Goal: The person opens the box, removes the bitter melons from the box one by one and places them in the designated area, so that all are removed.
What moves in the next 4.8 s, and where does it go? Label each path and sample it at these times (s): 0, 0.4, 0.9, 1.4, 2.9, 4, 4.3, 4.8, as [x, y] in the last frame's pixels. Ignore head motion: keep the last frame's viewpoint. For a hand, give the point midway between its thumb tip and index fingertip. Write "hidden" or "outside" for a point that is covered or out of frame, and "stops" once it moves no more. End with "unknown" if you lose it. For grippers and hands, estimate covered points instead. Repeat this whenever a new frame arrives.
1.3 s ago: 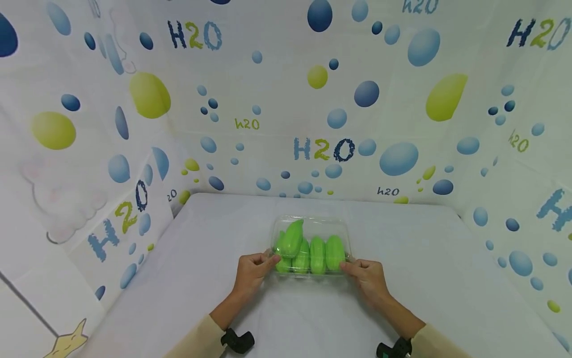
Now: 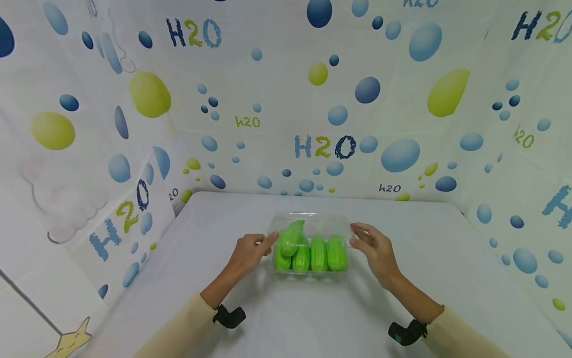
left hand: [266, 244] [259, 232] [262, 234] [267, 233] [265, 246] [259, 250] [256, 243] [260, 236]
right hand: [344, 232] [344, 219] [347, 202] [349, 191] [339, 210] [334, 220] [339, 215] [340, 212]

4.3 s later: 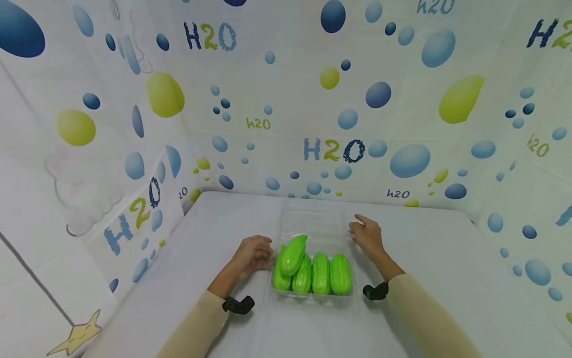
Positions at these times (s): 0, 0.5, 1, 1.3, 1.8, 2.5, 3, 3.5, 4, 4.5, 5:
green bitter melon: [293, 256] [293, 256] [293, 256] [293, 256] [294, 258] [292, 257] [295, 257] [302, 252] [313, 247] [328, 242] [346, 238]
left hand: [264, 243] [267, 237] [269, 230] stops
right hand: [347, 218] [348, 215] [326, 222] [309, 229] [293, 239] [287, 238] [285, 238] [289, 234] [298, 228] [318, 222] [335, 219]

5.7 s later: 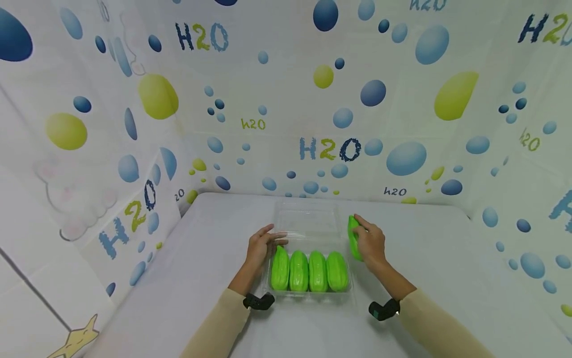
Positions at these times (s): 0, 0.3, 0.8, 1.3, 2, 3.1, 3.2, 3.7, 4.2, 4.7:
green bitter melon: [356, 238] [359, 242] [360, 248] stops
right hand: [349, 221] [352, 226] [351, 232] [349, 234] [352, 234] [353, 224] [350, 224] [332, 234] [322, 252] [317, 265]

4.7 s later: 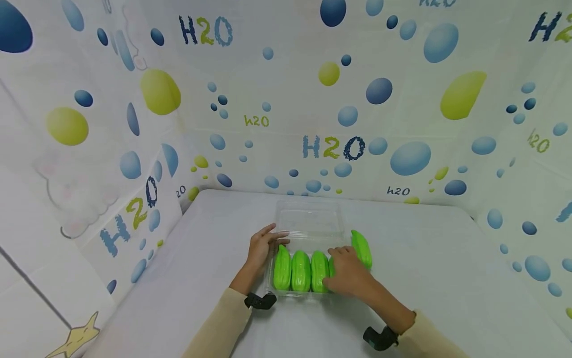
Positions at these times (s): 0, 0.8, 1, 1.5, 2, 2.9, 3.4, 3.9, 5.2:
green bitter melon: [337, 271] [337, 270] [337, 270] [338, 267] [341, 262] [350, 255] [357, 249] [371, 238] [379, 246]
right hand: [320, 265] [325, 272] [325, 268] [324, 263] [328, 255] [338, 243] [344, 238] [360, 229] [370, 228]

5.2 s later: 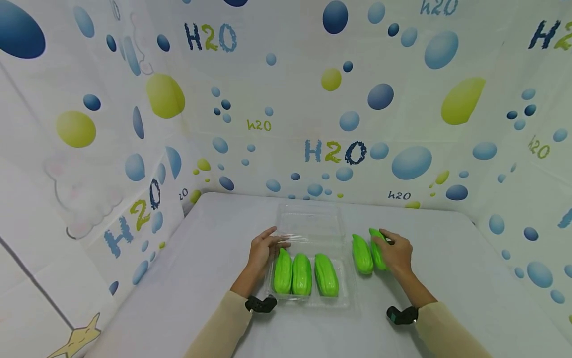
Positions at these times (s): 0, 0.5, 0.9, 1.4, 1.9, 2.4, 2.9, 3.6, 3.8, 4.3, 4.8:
right hand: [371, 232] [369, 236] [370, 236] [369, 228] [353, 223] [333, 231] [319, 246] [311, 261] stops

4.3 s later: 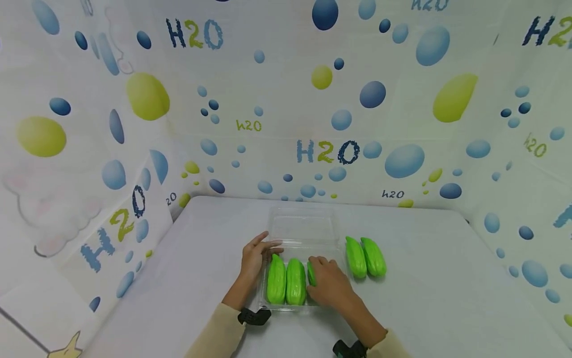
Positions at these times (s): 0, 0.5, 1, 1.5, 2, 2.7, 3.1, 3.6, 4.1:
green bitter melon: [318, 279] [319, 278] [320, 276] [321, 272] [323, 266] [331, 258] [335, 254] [342, 249] [351, 246]
right hand: [302, 272] [303, 269] [302, 263] [304, 259] [307, 254] [315, 248] [319, 243] [325, 239] [335, 233]

